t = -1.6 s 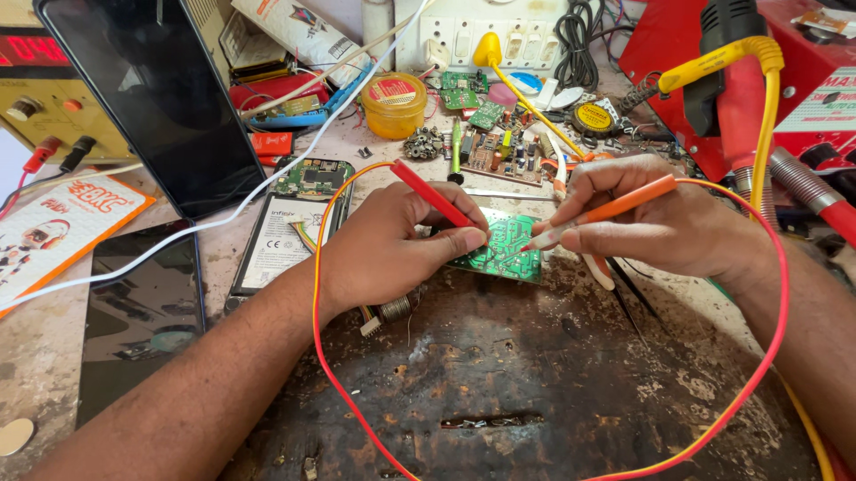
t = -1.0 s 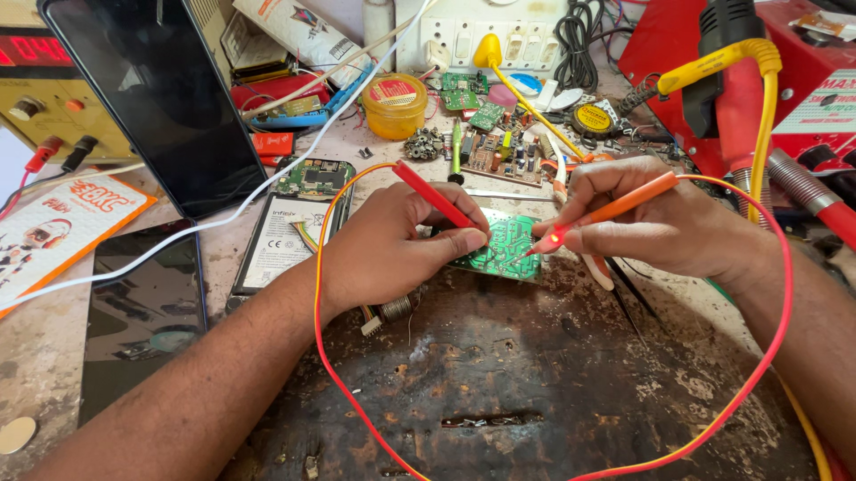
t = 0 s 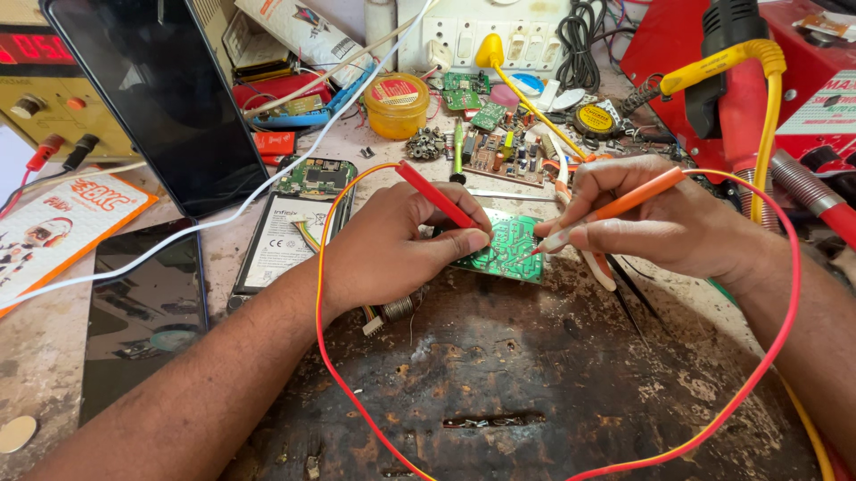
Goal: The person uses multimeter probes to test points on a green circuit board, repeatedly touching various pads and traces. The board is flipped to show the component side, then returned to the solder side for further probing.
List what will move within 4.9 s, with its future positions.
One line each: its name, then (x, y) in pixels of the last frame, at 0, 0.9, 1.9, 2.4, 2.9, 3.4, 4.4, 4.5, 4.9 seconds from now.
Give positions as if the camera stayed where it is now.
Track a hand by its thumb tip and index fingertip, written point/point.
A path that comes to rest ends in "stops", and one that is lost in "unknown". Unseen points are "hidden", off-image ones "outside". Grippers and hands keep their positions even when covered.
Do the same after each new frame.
orange test probe with LED: (613, 208) (615, 206) (620, 195) (612, 198) (621, 191) stops
right hand: (575, 240)/(578, 239) (573, 237)/(576, 239) (584, 219)/(588, 223) (571, 227)/(569, 229) (580, 216)/(583, 220) (577, 218)/(581, 219) (585, 214)/(589, 217) stops

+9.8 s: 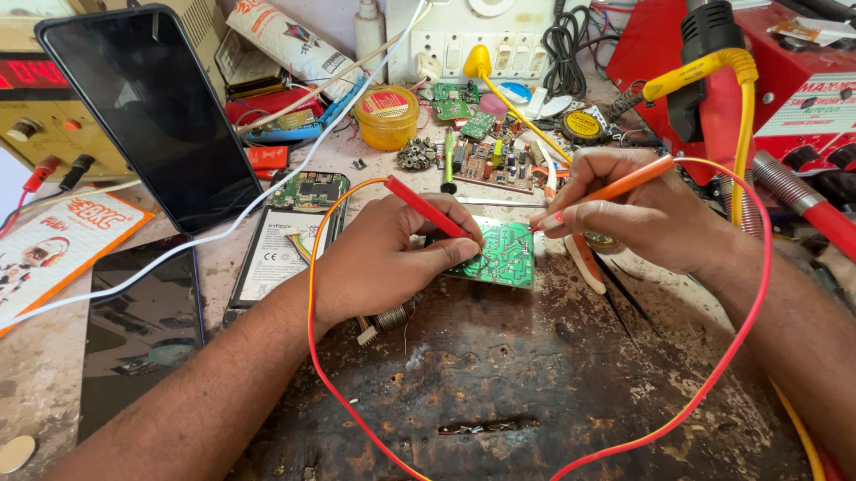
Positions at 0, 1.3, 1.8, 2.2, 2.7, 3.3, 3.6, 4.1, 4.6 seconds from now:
green circuit board: (494, 254) (494, 254) (494, 254) (483, 252) (498, 209) (494, 250) (487, 224) (477, 211) (481, 215)
red test probe: (428, 210) (438, 206) (311, 150) (342, 220) (322, 197) stops
orange test probe with LED: (607, 192) (520, 250) (357, 127) (342, 144) (322, 166) (299, 191) stops
left hand: (471, 251)/(473, 248) (522, 193)/(524, 194) (365, 132)/(350, 115) (294, 206)/(331, 180) (405, 168)/(383, 146) (467, 318)/(471, 212) (464, 282)/(463, 170) (471, 237)/(473, 178) (476, 251)/(487, 186)
right hand: (567, 217)/(571, 215) (521, 236)/(526, 112) (498, 308)/(494, 153) (506, 309)/(495, 201) (542, 209)/(522, 174) (510, 310)/(485, 206) (523, 282)/(496, 164) (536, 238)/(511, 150) (551, 222)/(528, 159)

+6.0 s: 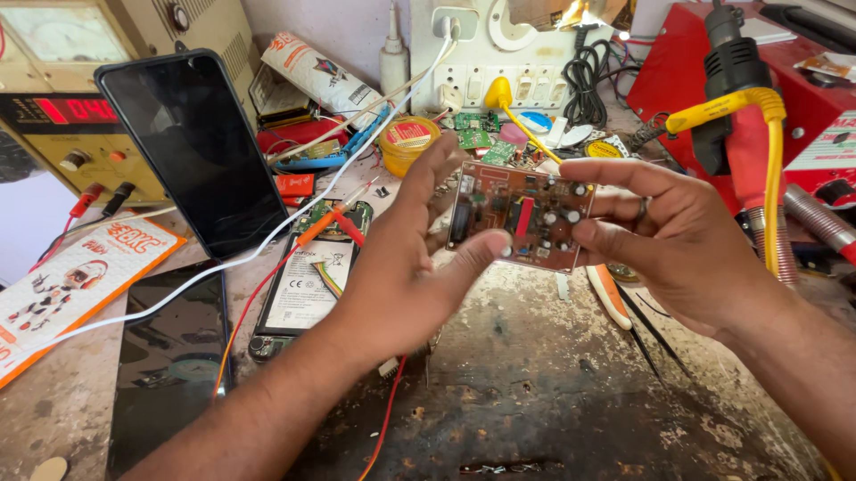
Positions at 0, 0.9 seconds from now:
left hand: (501, 238)/(461, 134) (490, 237)/(487, 156)
right hand: (585, 233)/(567, 178) (568, 259)/(567, 156)

